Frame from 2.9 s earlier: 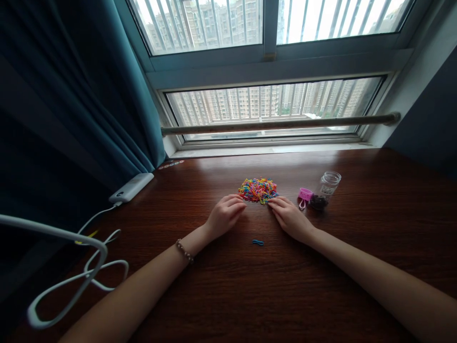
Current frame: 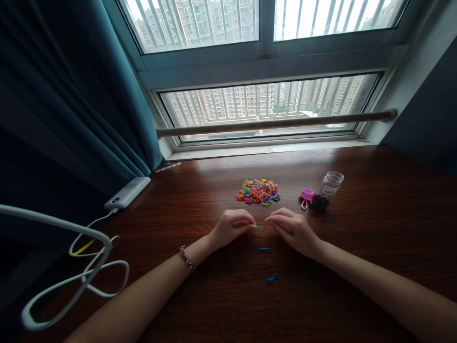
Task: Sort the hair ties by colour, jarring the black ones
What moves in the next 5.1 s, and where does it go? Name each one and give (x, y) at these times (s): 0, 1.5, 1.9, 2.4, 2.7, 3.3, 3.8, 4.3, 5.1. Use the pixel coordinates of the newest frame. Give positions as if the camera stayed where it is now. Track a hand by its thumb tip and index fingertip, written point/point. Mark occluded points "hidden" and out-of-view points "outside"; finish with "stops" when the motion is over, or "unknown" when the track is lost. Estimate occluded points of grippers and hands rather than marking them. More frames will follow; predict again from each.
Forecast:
blue hair tie: (258, 227) (269, 267) stops
blue hair tie: hidden (280, 200) (273, 214) (262, 260) (262, 260) (262, 260) hidden hidden hidden
blue hair tie: hidden hidden hidden (249, 212) (267, 250) (266, 246) hidden hidden hidden
left hand: (256, 229)/(255, 228) (244, 212)/(248, 210) (242, 206)/(245, 205) (249, 212)/(251, 212) (266, 247)/(269, 247) (243, 196)/(242, 192) (243, 198)/(245, 198) (242, 194)/(246, 191) (241, 192)/(242, 193)
right hand: (274, 224)/(266, 223) (286, 202)/(281, 202) (277, 214)/(278, 213) (278, 219)/(269, 216) (284, 204)/(276, 201) (282, 204)/(281, 202) (273, 228)/(267, 229) (281, 207)/(277, 214) (286, 198)/(281, 201)

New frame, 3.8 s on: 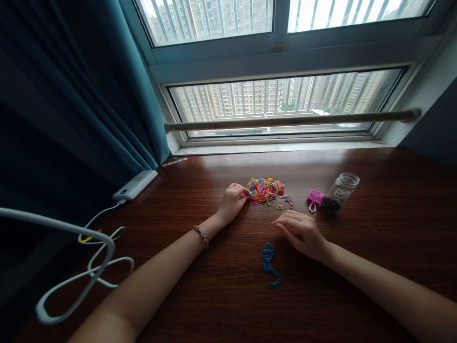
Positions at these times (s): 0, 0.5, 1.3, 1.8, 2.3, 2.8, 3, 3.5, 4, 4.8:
blue hair tie: hidden hidden (247, 192) (249, 192) (278, 251) hidden hidden hidden hidden hidden
left hand: (248, 196)/(249, 196) (248, 193)/(252, 189) (246, 191)/(247, 191) (248, 193)/(250, 192) (276, 248)/(281, 254) (251, 197)/(255, 196) (246, 194)/(253, 187) (247, 198)/(257, 194) (248, 195)/(250, 193) (246, 193)/(247, 191)
right hand: (279, 229)/(273, 230) (288, 207)/(283, 215) (294, 199)/(288, 202) (296, 201)/(289, 197) (296, 201)/(288, 197) (290, 210)/(284, 213) (277, 254)/(272, 259) (285, 213)/(278, 218) (278, 192)/(268, 185) (283, 193)/(272, 191)

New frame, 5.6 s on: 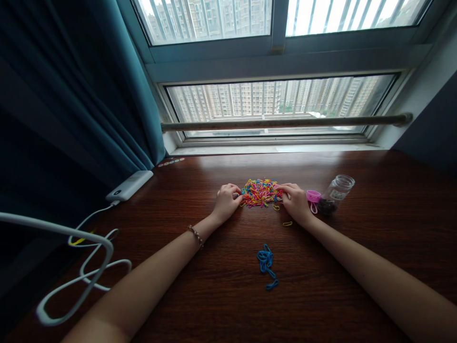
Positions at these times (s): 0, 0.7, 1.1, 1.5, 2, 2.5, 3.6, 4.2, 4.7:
blue hair tie: hidden hidden hidden (247, 195) (273, 251) (273, 251) (273, 251) hidden hidden
blue hair tie: hidden hidden hidden hidden hidden (238, 194) (271, 237) stops
left hand: (242, 196)/(242, 196) (245, 193)/(244, 193) (242, 191)/(244, 190) (249, 197)/(248, 196) (248, 199)/(252, 199) (236, 192)/(240, 189) (265, 235)/(269, 231) (238, 197)/(238, 198) (234, 188)/(234, 190)
right hand: (284, 192)/(273, 190) (279, 187)/(278, 192) (263, 213)/(275, 224) (269, 200)/(268, 204) (283, 191)/(276, 187) (284, 194)/(275, 193) (287, 194)/(277, 191) (288, 193)/(278, 189) (289, 192)/(279, 187)

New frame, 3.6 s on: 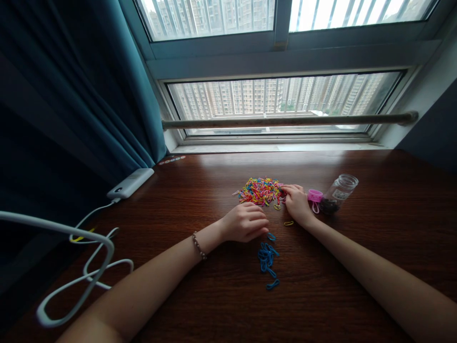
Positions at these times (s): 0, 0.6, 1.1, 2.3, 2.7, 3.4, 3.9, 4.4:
left hand: (266, 235)/(270, 230) (239, 196)/(239, 196) (235, 187)/(235, 189) (242, 191)/(241, 200) (264, 233)/(259, 231) (248, 196)/(252, 192) (248, 196)/(253, 192) (245, 193)/(248, 192)
right hand: (288, 194)/(278, 190) (289, 192)/(279, 188) (291, 192)/(280, 186) (264, 235)/(261, 235) (288, 188)/(285, 185) (285, 194)/(279, 191) (289, 192)/(282, 186) (288, 191)/(282, 186)

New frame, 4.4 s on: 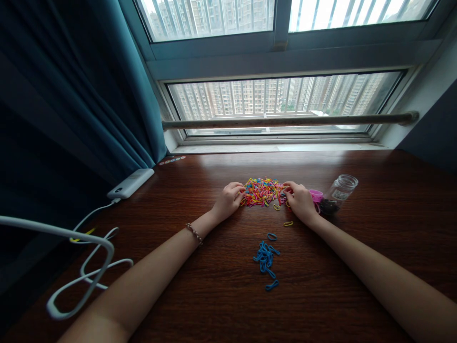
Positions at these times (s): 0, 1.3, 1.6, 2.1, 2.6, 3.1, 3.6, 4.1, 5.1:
blue hair tie: hidden hidden hidden hidden hidden hidden (269, 196) (268, 206) hidden
right hand: (288, 191)/(282, 186) (285, 189)/(281, 185) (285, 190)/(279, 187) (284, 190)/(279, 186) (284, 189)/(279, 186) (275, 190)/(275, 189) (270, 196)/(269, 197) (270, 194)/(264, 199) (281, 191)/(275, 184)

